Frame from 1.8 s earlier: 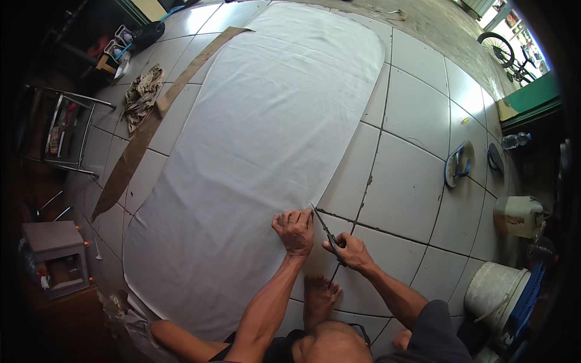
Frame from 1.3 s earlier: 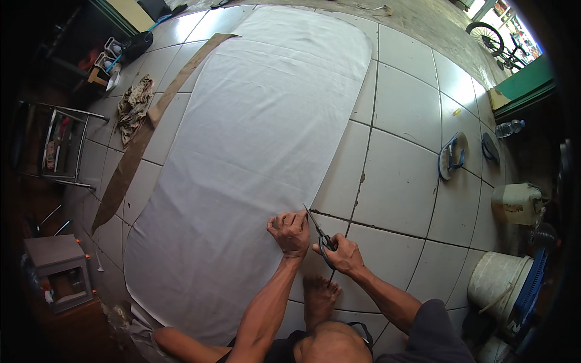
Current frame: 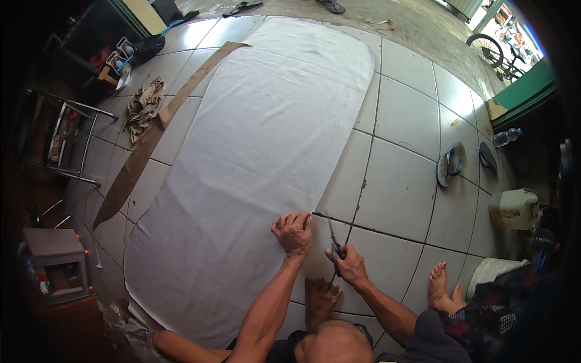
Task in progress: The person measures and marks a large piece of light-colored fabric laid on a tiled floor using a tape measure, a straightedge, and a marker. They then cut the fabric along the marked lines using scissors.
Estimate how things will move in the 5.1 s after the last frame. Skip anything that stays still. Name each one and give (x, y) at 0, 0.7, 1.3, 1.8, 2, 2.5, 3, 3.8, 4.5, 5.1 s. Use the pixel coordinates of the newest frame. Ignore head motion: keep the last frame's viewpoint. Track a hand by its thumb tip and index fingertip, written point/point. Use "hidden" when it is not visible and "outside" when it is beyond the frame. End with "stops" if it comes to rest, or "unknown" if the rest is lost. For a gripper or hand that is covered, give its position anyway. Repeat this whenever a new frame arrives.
black-handled scissors: (336, 247) (318, 277) (318, 277) (336, 258) (343, 255) (302, 210) (133, 171) (128, 162) (148, 162) (162, 172)
white fabric panel with curved edges: (254, 168) (254, 168) (254, 168) (254, 168) (254, 168) (280, 183) (280, 187) (277, 191) (268, 194) (264, 197)
left hand: (309, 220)/(307, 214) (239, 285)/(227, 277) (218, 330)/(211, 332) (186, 179)/(181, 176) (188, 161)/(183, 160) (190, 157)/(188, 157) (190, 157)/(187, 157) (194, 159)/(190, 158) stops
right hand: (327, 253)/(342, 256) (296, 219)/(299, 193) (303, 203)/(305, 182) (363, 258)/(370, 239) (367, 266)/(377, 249) (346, 221)/(354, 215) (201, 163)/(227, 168) (188, 156)/(216, 156) (196, 159)/(218, 169) (194, 175)/(218, 182)

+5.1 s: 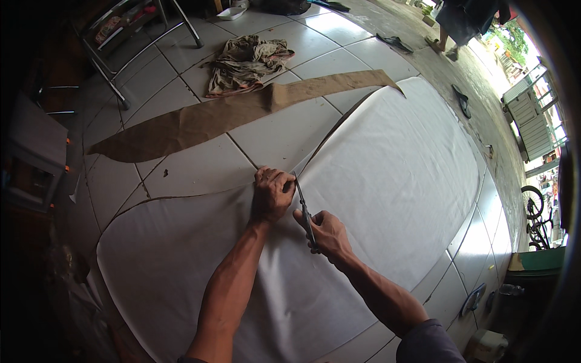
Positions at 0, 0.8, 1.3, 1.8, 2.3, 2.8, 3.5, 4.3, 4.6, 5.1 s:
black-handled scissors: (306, 218) (385, 266) (428, 336) stops
white fabric panel with curved edges: (322, 254) (322, 243) (332, 231) (306, 241) (231, 245) (208, 299) (263, 244) (338, 147) (356, 139) (361, 133)
brown and white rectangular fabric sheet: (89, 318) (89, 318) (89, 318) (89, 318) (89, 318) (89, 318) (89, 318) (89, 318) (94, 318) (168, 346)
left hand: (292, 182)/(291, 179) (286, 173)/(282, 171) (218, 232)/(204, 220) (173, 319)/(160, 312) (167, 334)/(172, 322) outside/(174, 352) (216, 356)/(214, 348) (133, 327)/(122, 319) (116, 305)/(113, 306) outside/(256, 358)
right hand: (297, 212)/(312, 231) (376, 275)/(385, 276) (441, 266)/(450, 264) (444, 200)/(441, 200) outside (304, 293)/(313, 273) (246, 299)/(230, 282) (415, 125)/(423, 109) (441, 211)/(441, 204) (329, 296)/(330, 280)

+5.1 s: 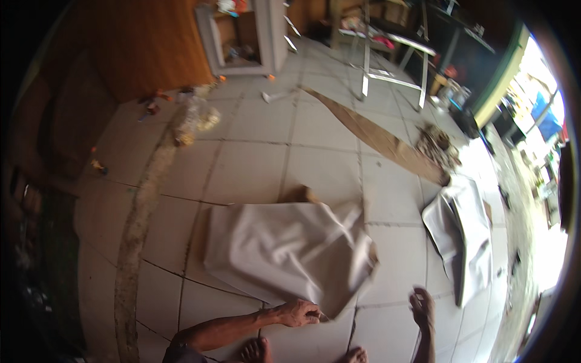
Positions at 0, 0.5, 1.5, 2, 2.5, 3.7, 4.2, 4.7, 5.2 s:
brown and white rectangular fabric sheet: (290, 252) (351, 290) (495, 42) (353, 222) (332, 231) (306, 227) (325, 219) (322, 216) (303, 227)
left hand: (318, 322)/(316, 318) (308, 240)/(297, 228) (77, 63)/(75, 37) (220, 278)/(221, 272) (226, 243)/(220, 244) (230, 213)/(225, 197) (272, 209)/(265, 194) (264, 255)/(263, 237) (214, 291)/(199, 280)
right hand: (411, 298)/(415, 290) (381, 287)/(396, 265) unknown

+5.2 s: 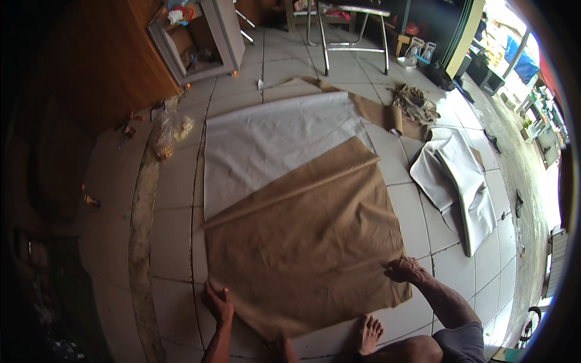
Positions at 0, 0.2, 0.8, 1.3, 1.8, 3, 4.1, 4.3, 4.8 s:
brown and white rectangular fabric sheet: (295, 209) (297, 207) (295, 213) (299, 210) (293, 208) (302, 226) stops
left hand: (225, 290)/(209, 284) (226, 282)/(216, 274) (220, 324)/(214, 321) (202, 256)/(193, 247) (213, 224)/(205, 219) (201, 320)/(197, 315) (216, 321)/(211, 315) stops
right hand: (389, 274)/(389, 269) (380, 222)/(379, 216) (397, 281)/(412, 267) (403, 213)/(407, 204) (365, 163)/(369, 156) (401, 279)/(399, 274) (399, 285)/(401, 280) stops

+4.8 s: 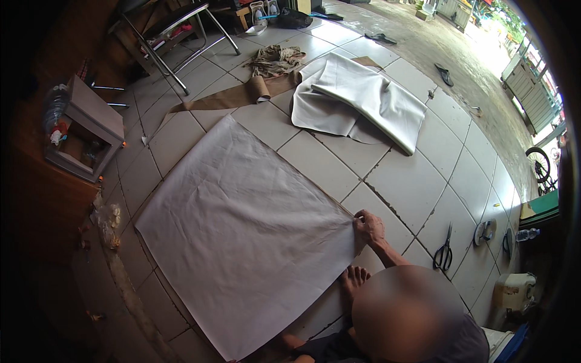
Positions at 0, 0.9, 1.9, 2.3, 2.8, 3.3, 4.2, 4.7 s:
left hand: (238, 346)/(231, 344) (229, 284)/(213, 277) (186, 193)/(173, 189) (186, 193)/(173, 189) (158, 218)/(148, 216) (158, 208)/(149, 205) (212, 292)/(201, 288) (210, 299)/(198, 294)
right hand: (355, 221)/(357, 217) (302, 229)/(295, 209) (212, 151)/(207, 139) (211, 150)/(212, 134) (210, 147)/(213, 131) (214, 166)/(209, 152) (266, 226)/(261, 208) (340, 244)/(344, 226)

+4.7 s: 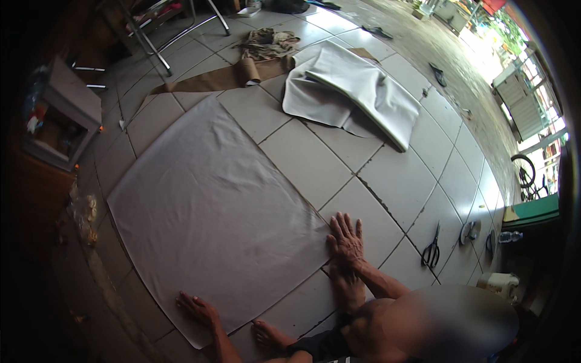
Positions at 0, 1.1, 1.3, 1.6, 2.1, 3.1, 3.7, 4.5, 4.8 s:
left hand: (193, 297)/(180, 291) (187, 327)/(183, 331) (185, 328)/(183, 331) (184, 328)/(180, 329) (180, 327)/(180, 326) (179, 329)/(182, 329) stops
right hand: (329, 239)/(334, 220) (332, 242)/(336, 238) (333, 240)/(337, 237) (333, 239)/(339, 237) (331, 239)/(337, 236) (334, 235)/(338, 234) (333, 234)/(337, 234) (338, 233)/(338, 238) (338, 236)/(340, 238)

